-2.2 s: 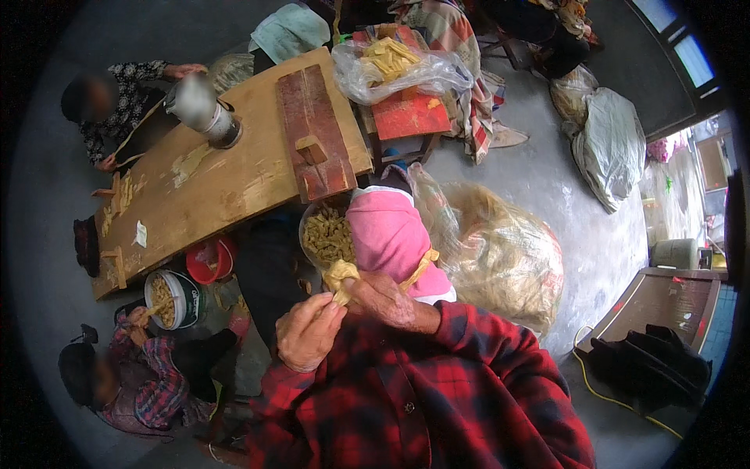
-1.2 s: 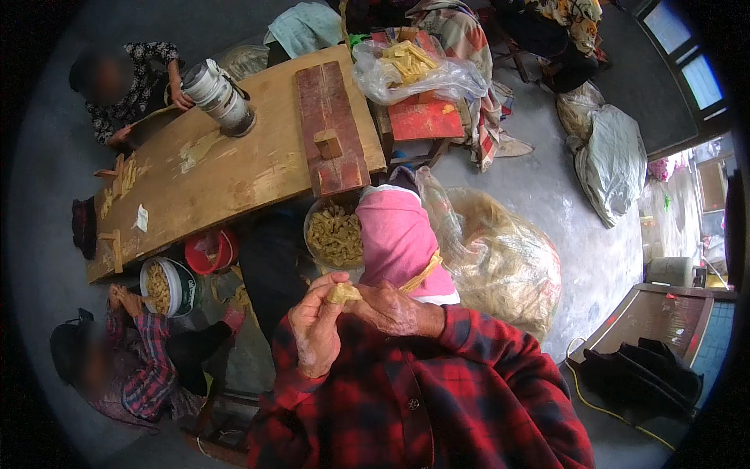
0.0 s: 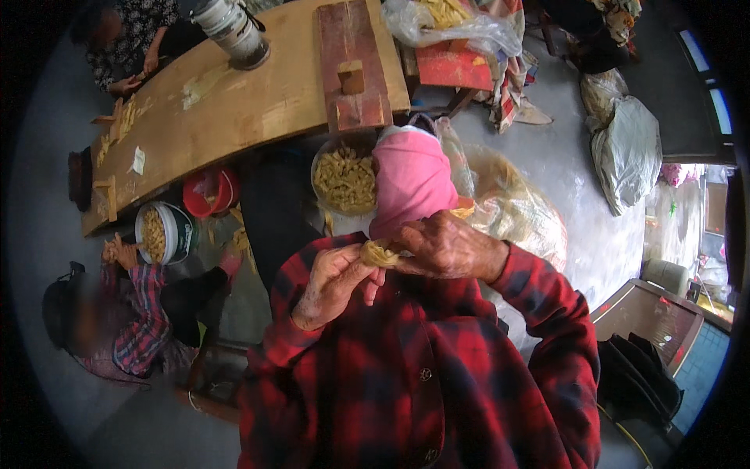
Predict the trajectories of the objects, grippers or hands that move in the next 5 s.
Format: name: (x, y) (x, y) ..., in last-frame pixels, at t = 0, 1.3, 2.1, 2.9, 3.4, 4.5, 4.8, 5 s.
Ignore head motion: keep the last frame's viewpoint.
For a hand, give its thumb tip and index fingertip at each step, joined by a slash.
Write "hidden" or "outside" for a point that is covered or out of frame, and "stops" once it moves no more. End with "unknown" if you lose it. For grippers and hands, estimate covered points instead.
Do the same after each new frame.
long yellow tofu skin strip: (381, 254) (407, 262) (353, 187) (366, 98) (405, 123) (364, 280) (364, 278) (373, 285)
left hand: (371, 258)/(381, 270) (404, 268)/(398, 259) (321, 199)/(320, 203) (341, 100)/(342, 107) (331, 147)/(327, 155) (336, 286)/(337, 280) (357, 285)/(353, 263) (361, 299)/(349, 293)
right hand: (397, 265)/(408, 242) (434, 267)/(425, 264) (399, 193)/(396, 181) (389, 98)/(396, 109) (420, 134)/(426, 135) (393, 286)/(393, 279) (378, 286)/(371, 278) (386, 292)/(391, 285)

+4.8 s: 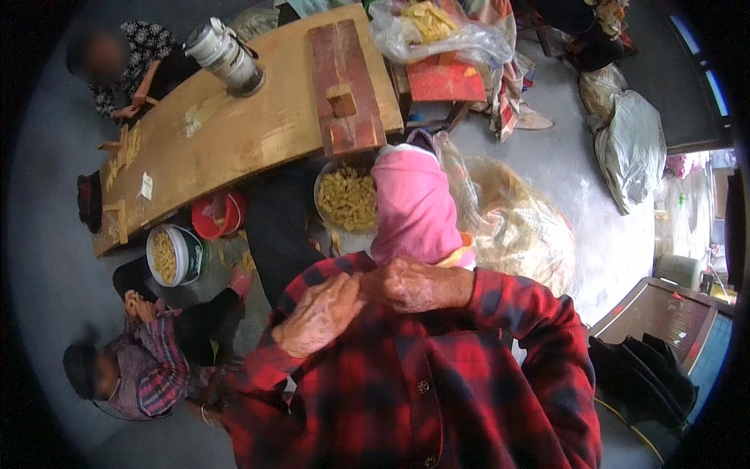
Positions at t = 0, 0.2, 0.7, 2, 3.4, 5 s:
long yellow tofu skin strip: (363, 295) (371, 302) (288, 259) (352, 249) (355, 285) (399, 277)
left hand: (357, 302)/(351, 282) (361, 316)/(349, 310) (236, 266)/(261, 276) (334, 252)/(331, 232) (353, 302)/(363, 292) (392, 286)/(385, 277)
right hand: (377, 303)/(371, 295) (384, 309)/(389, 302) (323, 271)/(322, 262) (359, 263)/(361, 256) (362, 292)/(364, 281) (427, 280)/(416, 271)

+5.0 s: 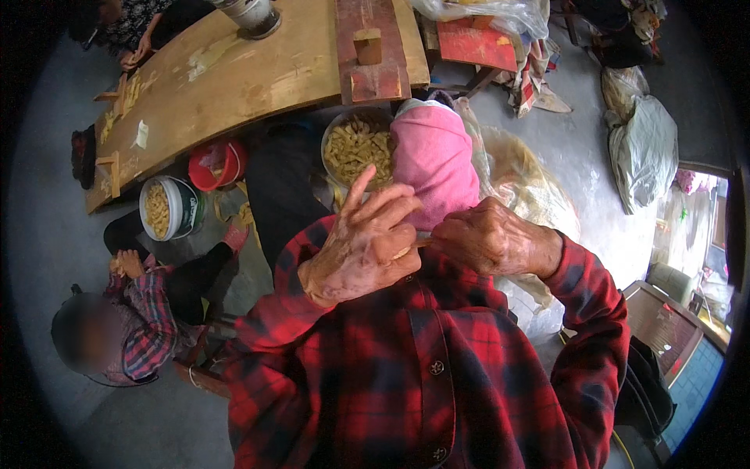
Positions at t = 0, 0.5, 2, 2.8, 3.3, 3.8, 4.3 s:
long yellow tofu skin strip: (420, 243) (398, 241) (422, 94) (416, 237) (361, 250) (380, 278) (327, 207)
left hand: (411, 252)/(404, 241) (377, 257)/(367, 255) (350, 105)/(340, 114) (401, 244)/(406, 217) (327, 254)/(327, 242) (362, 291)/(345, 286) (313, 243)/(329, 220)
right hand: (451, 249)/(439, 238) (448, 246)/(435, 242) (437, 98)/(442, 103) (445, 252)/(436, 243) (405, 261)/(401, 250) (400, 281)/(402, 276) (353, 235)/(360, 230)

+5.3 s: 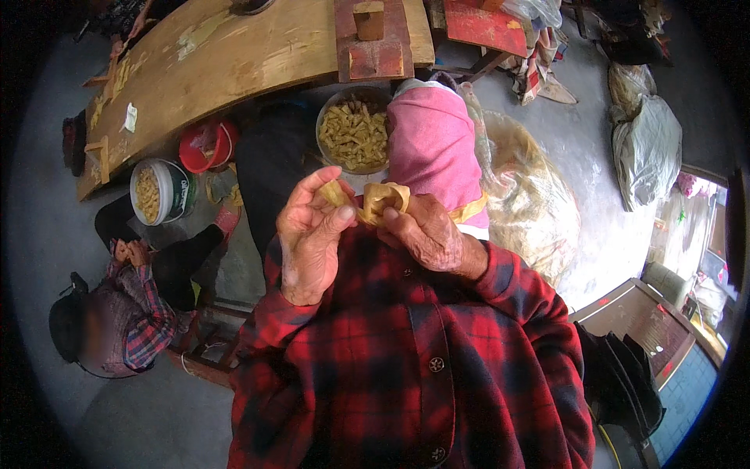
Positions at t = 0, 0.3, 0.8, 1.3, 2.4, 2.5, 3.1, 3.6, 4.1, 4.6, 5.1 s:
long yellow tofu skin strip: (382, 200) (377, 208) (374, 210) (376, 231) (397, 256) (395, 258) (413, 239) (403, 261) (391, 214) (394, 235) (386, 233)
left hand: (348, 207)/(335, 172) (351, 205)/(353, 185) (371, 222)/(374, 203) (351, 245)/(379, 229) (373, 270)/(367, 279) (367, 273)/(360, 283) (410, 245)/(415, 224) (379, 273)/(372, 268) (355, 242)/(371, 214) (345, 251)/(353, 249) (343, 257)/(343, 231)
right hand: (387, 216)/(374, 216) (380, 235)/(378, 226) (378, 240)/(377, 230) (382, 257)/(372, 237) (429, 266)/(442, 242) (432, 264)/(442, 248) (432, 246)/(433, 236) (442, 264)/(443, 257) (433, 219)/(423, 207) (437, 226)/(438, 225) (432, 234)/(428, 231)

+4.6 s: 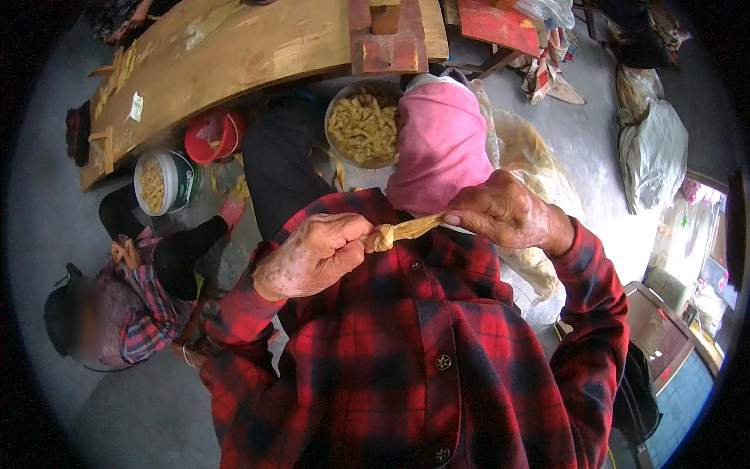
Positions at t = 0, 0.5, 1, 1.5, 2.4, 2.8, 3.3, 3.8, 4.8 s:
long yellow tofu skin strip: (410, 229) (402, 227) (387, 95) (398, 38) (467, 124) (445, 212) (408, 239) (398, 243) (391, 194)
left hand: (359, 243)/(367, 241) (358, 249)/(358, 223) (362, 103)/(356, 97) (376, 38)/(373, 46) (361, 115)/(361, 104) (372, 165)/(375, 135) (382, 243)/(388, 234) (387, 256)/(378, 241) (380, 227)/(390, 204)
right hand: (454, 221)/(453, 221) (448, 229)/(444, 226) (431, 103)/(422, 96) (421, 38)/(429, 49) (486, 149)/(477, 128) (468, 223)/(467, 217) (436, 250)/(432, 239) (406, 254)/(403, 246) (399, 218)/(389, 206)

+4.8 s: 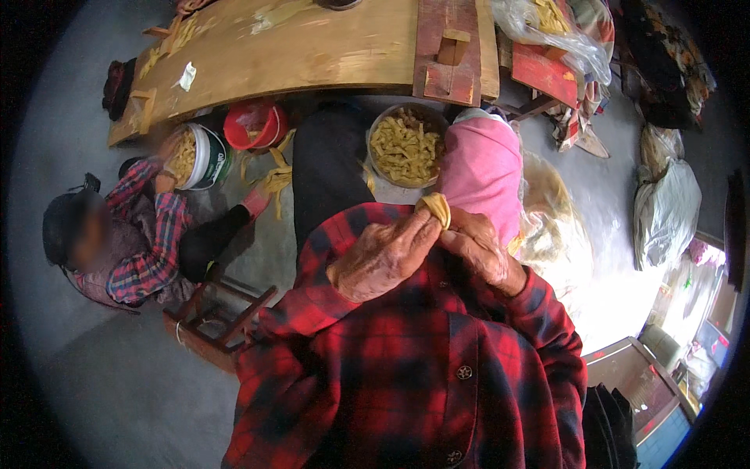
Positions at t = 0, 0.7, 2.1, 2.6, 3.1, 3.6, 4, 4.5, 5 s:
long yellow tofu skin strip: (436, 210) (436, 203) (421, 242) (436, 246) (438, 269) (446, 246) (452, 263) (451, 92) (455, 66)
left hand: (419, 239)/(434, 219) (406, 210)/(399, 186) (415, 248)/(435, 224) (431, 251)/(438, 255) (407, 277)/(397, 284) (452, 265)/(456, 233) (425, 255)/(419, 254) (427, 82)/(425, 87) (436, 56)/(434, 65)
right hand: (440, 232)/(431, 221) (441, 211)/(432, 217) (428, 252)/(435, 238) (452, 264)/(466, 242) (472, 277)/(472, 266) (471, 254)/(468, 250) (478, 270)/(478, 263) (474, 101)/(476, 104) (473, 71)/(473, 83)

